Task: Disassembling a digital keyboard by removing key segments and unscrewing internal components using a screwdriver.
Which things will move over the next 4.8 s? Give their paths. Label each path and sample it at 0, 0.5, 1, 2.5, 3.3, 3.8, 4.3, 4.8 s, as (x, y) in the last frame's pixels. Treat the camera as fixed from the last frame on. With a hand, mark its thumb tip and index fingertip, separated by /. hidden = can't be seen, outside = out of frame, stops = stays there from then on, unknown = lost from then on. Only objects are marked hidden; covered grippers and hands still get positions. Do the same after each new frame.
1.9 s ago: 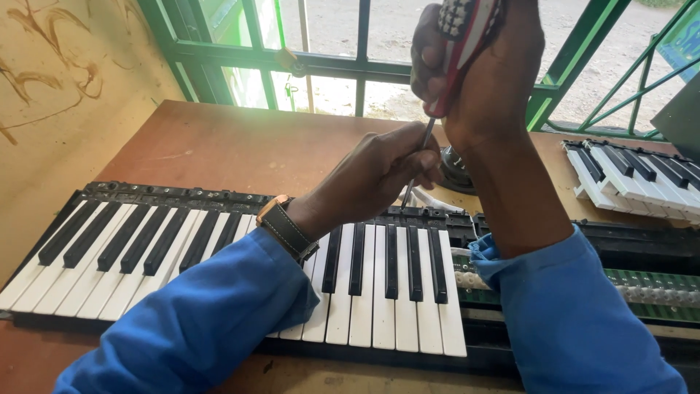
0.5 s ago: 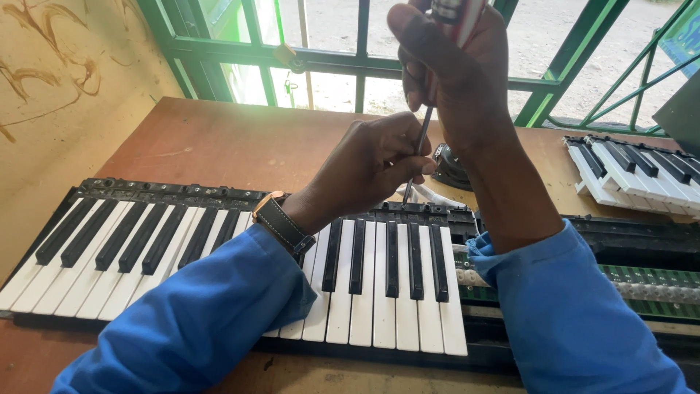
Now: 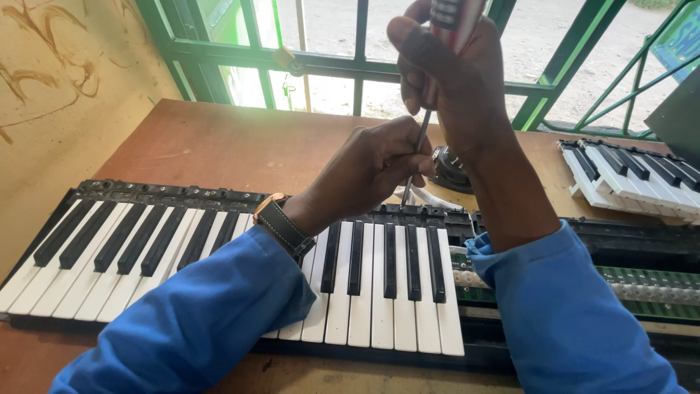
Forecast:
screwdriver with stars-and-stripes handle: (432, 92) (406, 79) (399, 76) (385, 76) (386, 84) (396, 98) (389, 95) (392, 104)
left hand: (429, 161)/(422, 164) (422, 144)/(412, 146) (418, 137)/(413, 137) (393, 135)/(390, 136) (390, 142)/(390, 144) (398, 157)/(391, 159) (400, 158)/(384, 165) (404, 161)/(388, 168)
right hand: (392, 32)/(404, 49) (452, 107)/(424, 125) (411, 207)/(400, 199) (464, 149)/(466, 145) (461, 145)/(461, 143) (460, 77)/(448, 88) outside outside/(389, 31)

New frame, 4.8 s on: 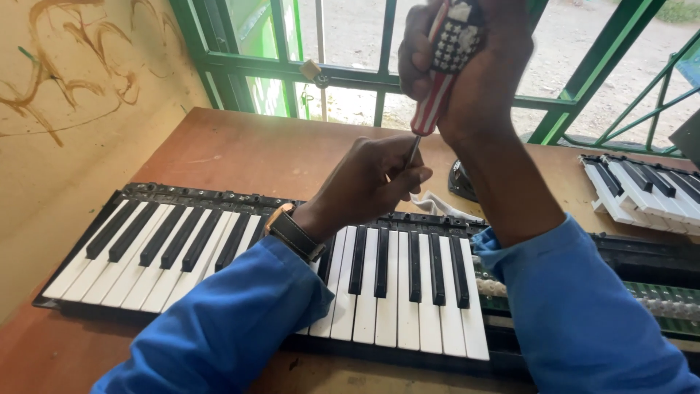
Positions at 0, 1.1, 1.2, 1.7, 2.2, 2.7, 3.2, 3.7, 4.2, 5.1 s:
screwdriver with stars-and-stripes handle: (425, 118) (431, 109) (427, 108) (418, 110) (432, 109) (410, 105) (418, 110) (414, 113) (418, 112) (421, 112)
left hand: (432, 171)/(416, 178) (428, 159)/(431, 161) (428, 159)/(428, 159) (429, 163)/(420, 165) (424, 159)/(430, 167) (426, 161)/(411, 165) (419, 153)/(422, 149) (424, 158)/(401, 161) (416, 156)/(418, 155) (416, 171)/(417, 173)
right hand: outside/(428, 53) outside/(421, 42) outside/(419, 29) (458, 3)/(407, 45) (500, 6)/(425, 64) (433, 15)/(397, 37) (471, 14)/(399, 58) (459, 14)/(404, 67) (460, 23)/(397, 64) (388, 56)/(397, 72)

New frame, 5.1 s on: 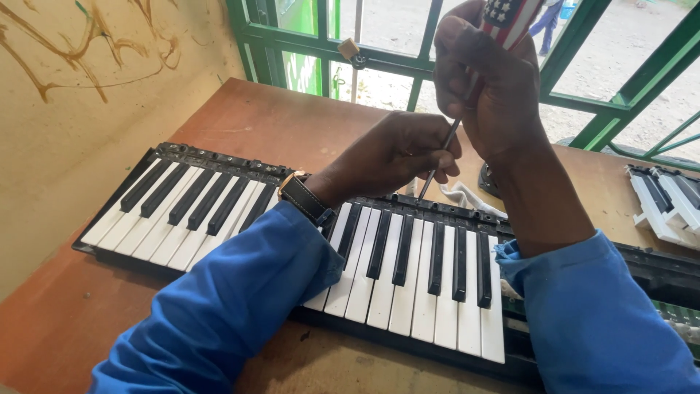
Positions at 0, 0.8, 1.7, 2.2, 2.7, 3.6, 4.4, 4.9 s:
screwdriver with stars-and-stripes handle: (470, 96) (450, 85) (440, 69) (431, 65) (432, 63) (438, 71) (444, 81) (431, 84)
small metal screw: (420, 200) (420, 200) (411, 200) (510, 152) hidden hidden hidden hidden
left hand: (455, 160)/(456, 162) (456, 148)/(439, 158) (442, 129)/(441, 130) (440, 125)/(431, 133) (437, 124)/(429, 132) (440, 131)/(428, 136) (435, 140)/(425, 140) (437, 140)/(420, 144)
right hand: (445, 32)/(452, 51) (442, 40)/(423, 62) (421, 202)/(415, 199) (516, 159)/(516, 158) (542, 165)/(525, 158) (547, 171)/(502, 168) (488, 80)/(472, 54) outside

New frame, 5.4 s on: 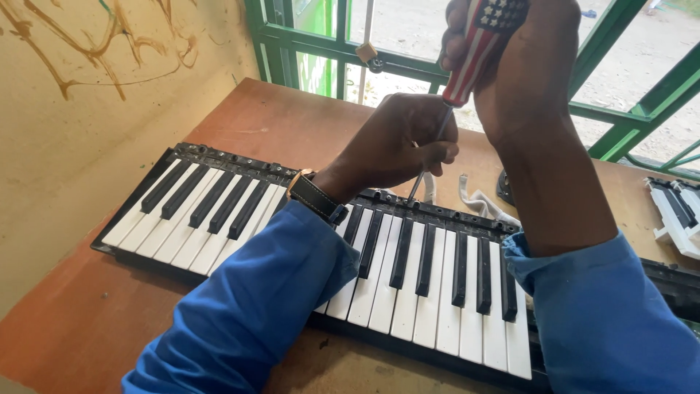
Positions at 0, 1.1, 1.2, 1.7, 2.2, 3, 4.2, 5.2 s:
screwdriver with stars-and-stripes handle: (457, 93) (447, 107) (451, 110) (454, 106) (449, 106) (452, 91) (455, 97) (441, 96)
left hand: (460, 148)/(450, 150) (470, 154)/(459, 150) (472, 155)/(462, 146) (447, 101)/(462, 108) (464, 135)/(451, 117) (465, 139)/(453, 127) (431, 154)/(449, 155) (435, 152)/(432, 157)
right hand: outside/(469, 1) outside/(460, 15) outside/(461, 33) outside/(446, 47) outside/(458, 30) outside outside/(450, 29) (420, 14)/(425, 51)

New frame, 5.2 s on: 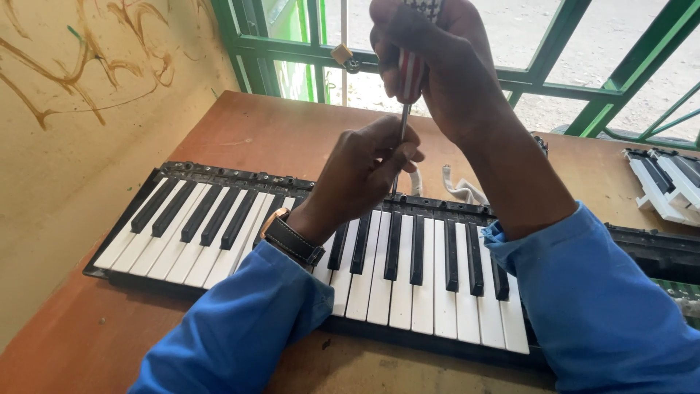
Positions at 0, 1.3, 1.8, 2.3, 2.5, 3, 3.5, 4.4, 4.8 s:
screwdriver with stars-and-stripes handle: (409, 90) (374, 78) (337, 68) (377, 78) (387, 81) (480, 134) (525, 222) (666, 257) (677, 280)
left hand: (412, 145)/(410, 151) (396, 122)/(399, 126) (376, 107)/(381, 111) (393, 122)/(394, 130) (397, 124)/(398, 133) (426, 150)/(433, 156) (471, 205)/(467, 207) (482, 297)/(481, 190) (454, 368)/(484, 210)
right hand: (376, 13)/(388, 48) (396, 196)/(398, 192) (436, 169)/(437, 168) (523, 151)/(528, 151) (520, 151)/(528, 152) (600, 103)/(543, 106) (496, 241)/(473, 211) (635, 271)/(594, 250) (605, 254)/(594, 230)

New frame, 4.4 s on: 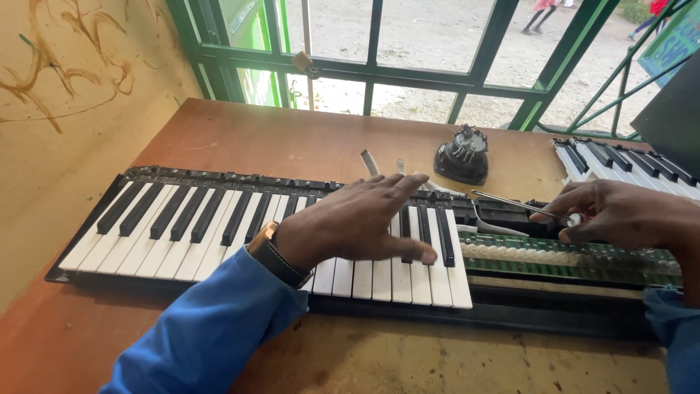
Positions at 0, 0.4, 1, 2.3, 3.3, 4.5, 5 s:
screwdriver with stars-and-stripes handle: (580, 222) (586, 238) (580, 238) stops
left hand: (430, 261)/(427, 174) (410, 324)/(431, 190) (342, 184)/(348, 190) (355, 183)/(359, 191) (374, 204)/(358, 189) stops
right hand: (560, 238)/(529, 224) (534, 224)/(527, 206) (438, 183)/(433, 186) (435, 188)/(436, 195) (424, 184)/(440, 192) (423, 192)/(434, 192) (424, 188)/(438, 197)

